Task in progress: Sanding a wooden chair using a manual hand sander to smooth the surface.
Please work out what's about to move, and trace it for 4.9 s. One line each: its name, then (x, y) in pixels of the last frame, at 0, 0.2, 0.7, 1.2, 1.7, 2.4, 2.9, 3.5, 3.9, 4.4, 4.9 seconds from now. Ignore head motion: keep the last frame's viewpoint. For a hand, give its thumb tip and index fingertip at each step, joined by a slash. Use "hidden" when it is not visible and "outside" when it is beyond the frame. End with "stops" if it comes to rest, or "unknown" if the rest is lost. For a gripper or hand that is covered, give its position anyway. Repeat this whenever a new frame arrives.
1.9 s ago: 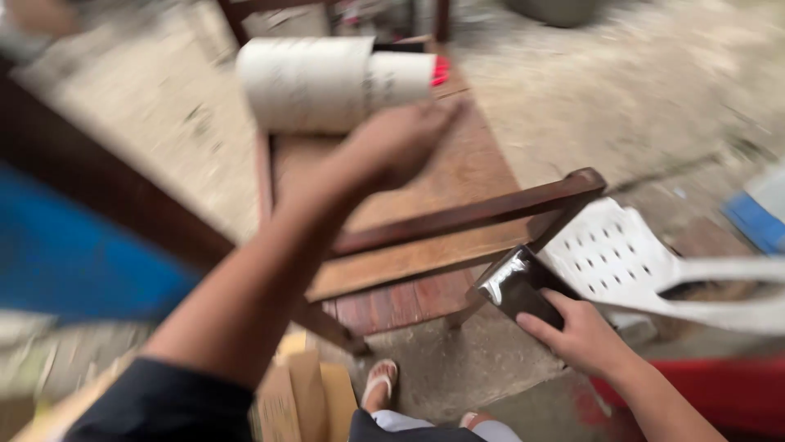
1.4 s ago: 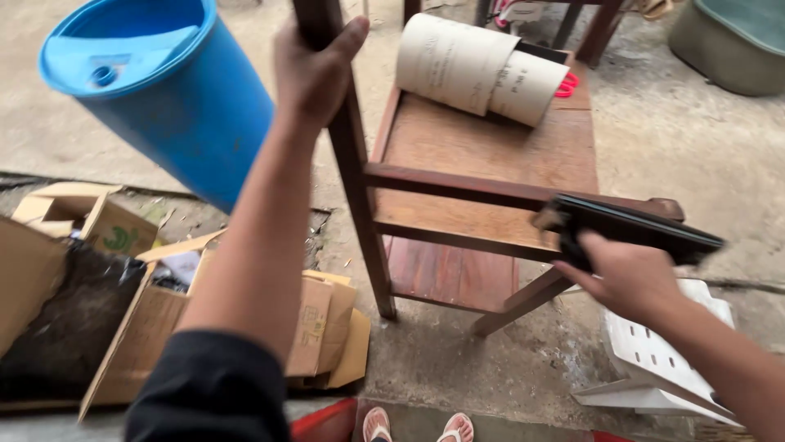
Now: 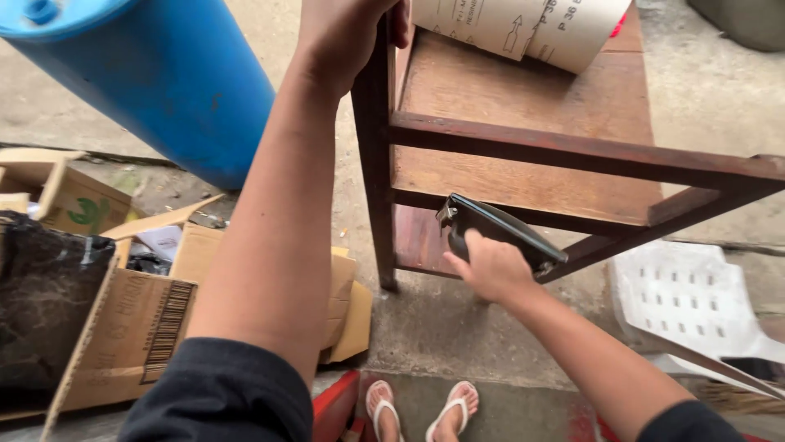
black hand sander: (500, 236) (600, 248) (559, 245) (534, 238) (525, 243) (565, 249) (606, 275) (518, 249) (538, 222) (647, 208) (656, 207)
left hand: outside/(403, 17) outside/(408, 8) outside/(411, 1) outside/(397, 6) outside/(392, 18) outside/(385, 8) outside (692, 160)/(617, 163) (702, 159)/(622, 156) (687, 156)/(618, 158) (671, 152)/(611, 150)
right hand: (455, 257)/(483, 257) (528, 269)/(558, 270) (493, 260)/(522, 263) (472, 256)/(489, 253) (461, 261)/(485, 260) (508, 265)/(536, 278) (546, 267)/(565, 274) (570, 253)/(540, 259) (555, 235)/(551, 247) (632, 222)/(637, 226) (638, 222)/(648, 223)

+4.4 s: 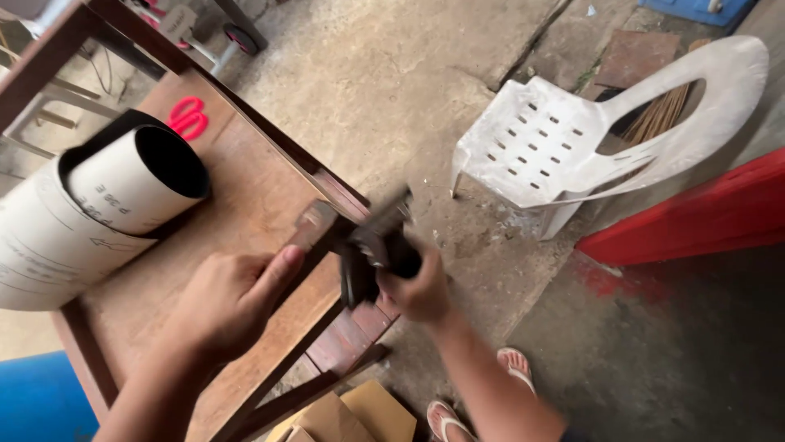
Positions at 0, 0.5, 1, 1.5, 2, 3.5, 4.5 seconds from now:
black hand sander: (378, 246) (379, 240) (419, 264) (431, 260) (404, 245) (382, 262) (421, 271)
left hand: (303, 252)/(281, 295) (295, 257)/(268, 299) (301, 265)/(271, 300) (305, 258)/(273, 305) (300, 258)/(261, 309) (299, 253)/(263, 305) (294, 247)/(260, 298)
right hand: (383, 271)/(390, 268) (382, 272)/(391, 260) (415, 274)/(412, 263) (424, 273)/(429, 277) (404, 260)/(405, 253) (389, 283)/(385, 272) (415, 289)/(413, 281)

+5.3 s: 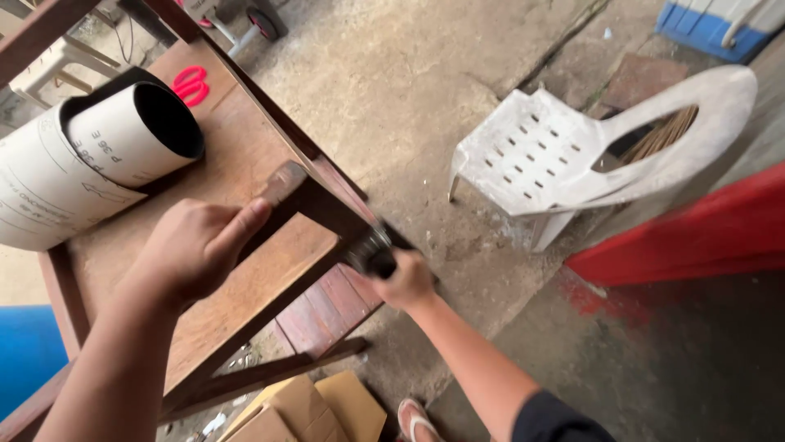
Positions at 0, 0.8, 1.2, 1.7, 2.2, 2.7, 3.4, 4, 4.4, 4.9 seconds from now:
black hand sander: (374, 252) (407, 273) (428, 289) (296, 301) (407, 247) (362, 269) (436, 109) outside outside (269, 25)
left hand: (266, 208)/(233, 257) (262, 207)/(233, 252) (260, 213)/(242, 252) (264, 207)/(254, 252) (256, 206)/(249, 250) (256, 211)/(240, 251) (256, 185)/(256, 243) (215, 177)/(222, 198) (119, 46)/(101, 70) (19, 15)/(51, 63)
right hand: (370, 272)/(375, 263) (403, 294)/(411, 278) (424, 322)/(426, 304) (287, 372)/(314, 334) (367, 295)/(407, 275) (330, 332)/(367, 308) (435, 138)/(436, 117) (304, 8)/outside outside (273, 19)/(262, 24)

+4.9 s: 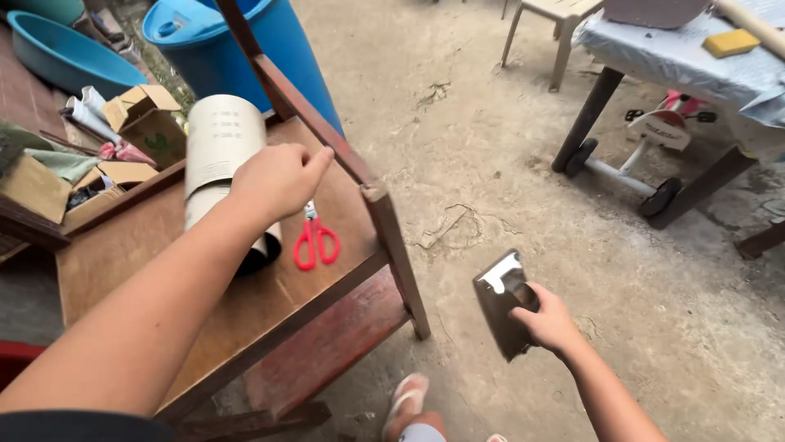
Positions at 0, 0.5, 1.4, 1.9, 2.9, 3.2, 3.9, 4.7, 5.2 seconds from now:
black hand sander: (510, 302) (471, 268) (362, 249) (374, 260) (308, 224) (358, 253) (292, 213) (259, 180) (213, 138)
left hand: (328, 155)/(306, 181) (281, 182)/(284, 233) (280, 225)/(285, 263) (288, 223)/(292, 257) (283, 214)/(280, 247) (285, 201)/(285, 240) (283, 199)/(287, 242) (201, 139)/(183, 173) (198, 144)/(174, 164)
right hand: (514, 313)/(517, 288) (479, 270)/(470, 258) (324, 213)/(333, 231) (336, 233)/(352, 253) (283, 189)/(299, 212) (316, 215)/(324, 225) (269, 182)/(290, 197) (236, 148)/(251, 161) (216, 138)/(202, 130)

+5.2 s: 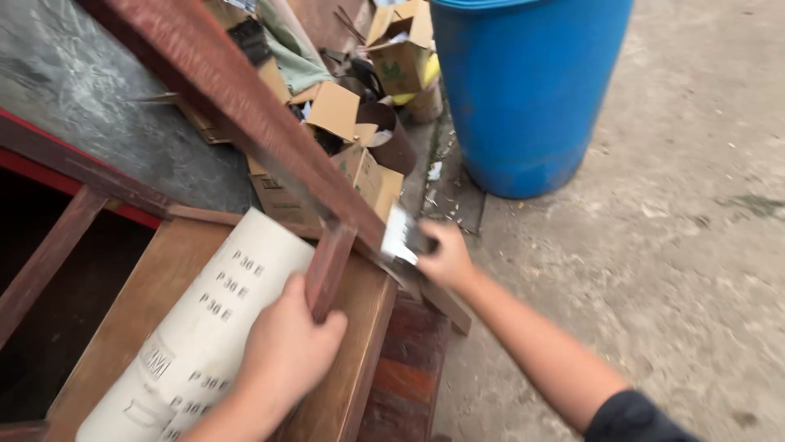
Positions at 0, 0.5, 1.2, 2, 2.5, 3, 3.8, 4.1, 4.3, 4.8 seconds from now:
black hand sander: (407, 249) (413, 252) (380, 232) (321, 172) (315, 158) (319, 141) (298, 174) (329, 194) (255, 94) outside
left hand: (334, 305)/(309, 288) (308, 292)/(289, 290) (309, 289)/(288, 286) (309, 294)/(289, 290) (306, 292)/(286, 286) (306, 292)/(285, 282) (291, 291)/(274, 280) (293, 286)/(276, 272) (294, 280)/(278, 263) (299, 279)/(287, 259)
right hand: (411, 252)/(409, 233) (421, 260)/(422, 246) (396, 241)/(396, 224) (344, 185)/(349, 166) (331, 162)/(340, 148) (334, 146)/(339, 132) (310, 165)/(313, 139) (338, 187)/(343, 168) (269, 92)/(274, 74) outside

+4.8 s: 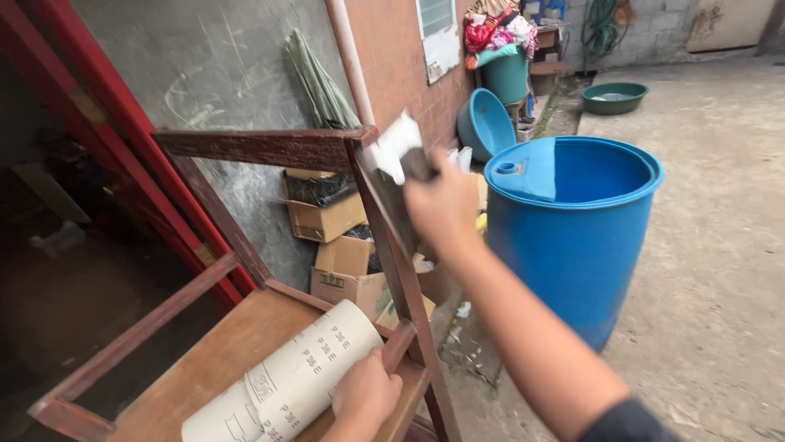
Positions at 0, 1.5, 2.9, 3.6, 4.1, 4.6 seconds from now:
black hand sander: (400, 182) (378, 157) (400, 205) outside outside (565, 402)
left hand: (392, 381)/(380, 362) (393, 380)/(378, 357) (399, 383)/(384, 364) (402, 394)/(389, 369) (400, 392)/(389, 373) (407, 383)/(386, 370)
right hand: (416, 181)/(424, 158) (404, 158)/(414, 134) (418, 200)/(427, 170) (638, 437)/(612, 416) outside (603, 379)/(600, 389)

